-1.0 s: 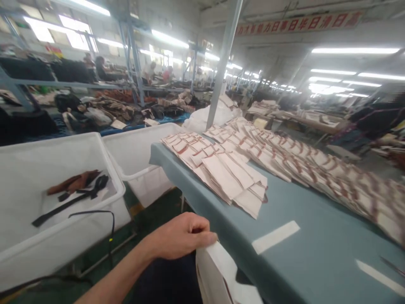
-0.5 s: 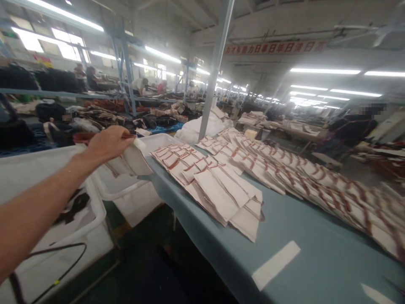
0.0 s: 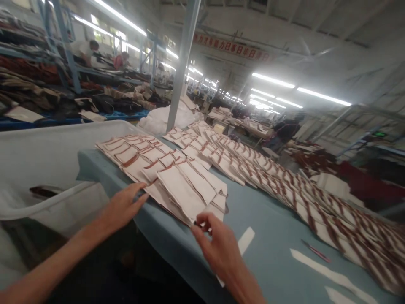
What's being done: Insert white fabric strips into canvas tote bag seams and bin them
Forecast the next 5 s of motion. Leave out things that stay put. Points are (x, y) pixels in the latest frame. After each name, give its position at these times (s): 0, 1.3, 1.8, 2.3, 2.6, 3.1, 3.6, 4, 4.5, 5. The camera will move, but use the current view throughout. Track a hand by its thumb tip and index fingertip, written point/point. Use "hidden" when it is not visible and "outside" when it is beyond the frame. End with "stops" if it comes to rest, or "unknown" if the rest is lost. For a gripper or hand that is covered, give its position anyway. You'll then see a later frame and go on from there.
canvas tote bag with brown trim: (187, 190) (395, 228) outside outside outside outside outside hidden hidden outside
left hand: (146, 192)/(147, 187) (192, 203)/(190, 192) unknown
right hand: (190, 232)/(192, 226) outside/(366, 161) unknown

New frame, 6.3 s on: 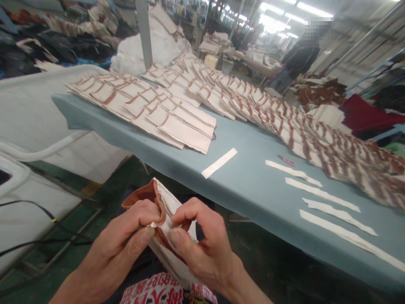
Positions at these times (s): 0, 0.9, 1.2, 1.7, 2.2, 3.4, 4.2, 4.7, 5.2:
canvas tote bag with brown trim: (165, 232) (181, 252) (178, 256) (175, 258) (172, 239) (172, 228) (175, 232) (185, 225) (170, 216)
right hand: (162, 233)/(167, 232) (172, 218)/(167, 232) (179, 216)/(179, 227) (175, 216)/(178, 225) (165, 195)/(172, 203) (160, 221)/(168, 227) (183, 235)/(186, 222) unknown

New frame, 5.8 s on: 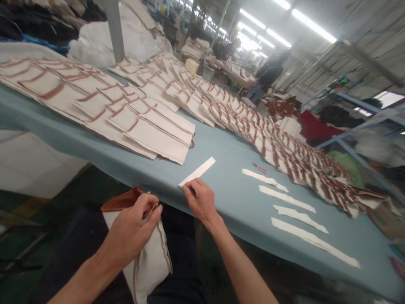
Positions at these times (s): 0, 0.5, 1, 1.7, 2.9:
canvas tote bag with brown trim: (144, 252) (158, 238) (160, 240) (154, 237) (154, 237)
thin stack of white fabric strips: (197, 172) (204, 171) (206, 171) (187, 177) (185, 177)
left hand: (160, 207)/(158, 207) (191, 184)/(186, 190) (192, 182)/(185, 192) (174, 182)/(169, 192) (183, 186)/(183, 179)
right hand: (186, 186)/(183, 192) (190, 180)/(187, 185) (194, 180)/(191, 184) (220, 169)/(215, 170) (211, 170)/(208, 173)

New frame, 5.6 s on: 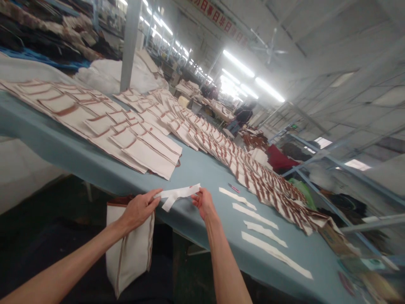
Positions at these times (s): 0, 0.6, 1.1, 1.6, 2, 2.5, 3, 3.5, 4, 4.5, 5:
canvas tote bag with brown trim: (130, 249) (130, 249) (125, 284) (107, 293) (110, 289) (109, 289) (107, 289) (106, 289) outside (99, 276) (104, 268)
white fabric strip: (180, 193) (187, 176) (149, 221) (137, 232) (127, 227) (138, 228) (148, 228) (157, 229) (111, 269) (141, 246) (133, 236)
left hand: (163, 197)/(160, 193) (175, 227)/(172, 230) (145, 218)/(151, 202) (126, 218)/(113, 245) (139, 230)/(126, 262) unknown
right hand: (196, 182)/(193, 185) (192, 172)/(186, 174) (173, 218)/(174, 218) (171, 238)/(172, 240) (179, 251)/(180, 257) unknown

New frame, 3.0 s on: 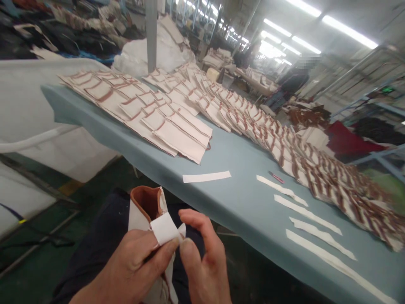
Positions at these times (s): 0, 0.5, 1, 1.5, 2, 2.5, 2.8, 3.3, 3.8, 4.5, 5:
canvas tote bag with brown trim: (149, 250) (151, 246) (136, 257) (143, 240) (132, 243) (126, 248) (125, 249) (132, 245) (120, 224) (128, 256) (117, 268)
white fabric strip: (180, 215) (189, 216) (150, 240) (173, 231) (163, 228) (156, 230) (154, 231) (156, 225) (150, 229) (145, 238) (146, 266)
right hand: (179, 240)/(179, 224) (188, 208)/(181, 222) (150, 233)/(147, 250) (172, 222)/(169, 233) (155, 222)/(160, 236) (147, 222)/(154, 234) (145, 223)/(152, 233) (147, 220)/(154, 228) (150, 220)/(155, 231) (149, 212)/(146, 222) unknown

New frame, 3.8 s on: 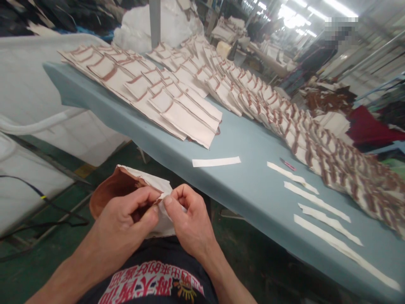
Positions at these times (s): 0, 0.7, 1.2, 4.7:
canvas tote bag with brown trim: (136, 201) (147, 229) (140, 238) (173, 242)
white fabric strip: (165, 207) (160, 215) (164, 239) (166, 275)
left hand: (157, 206)/(163, 212) (149, 202)/(151, 213) (138, 211)/(138, 219) unknown
right hand: (164, 199)/(169, 209) (162, 191)/(160, 200) unknown

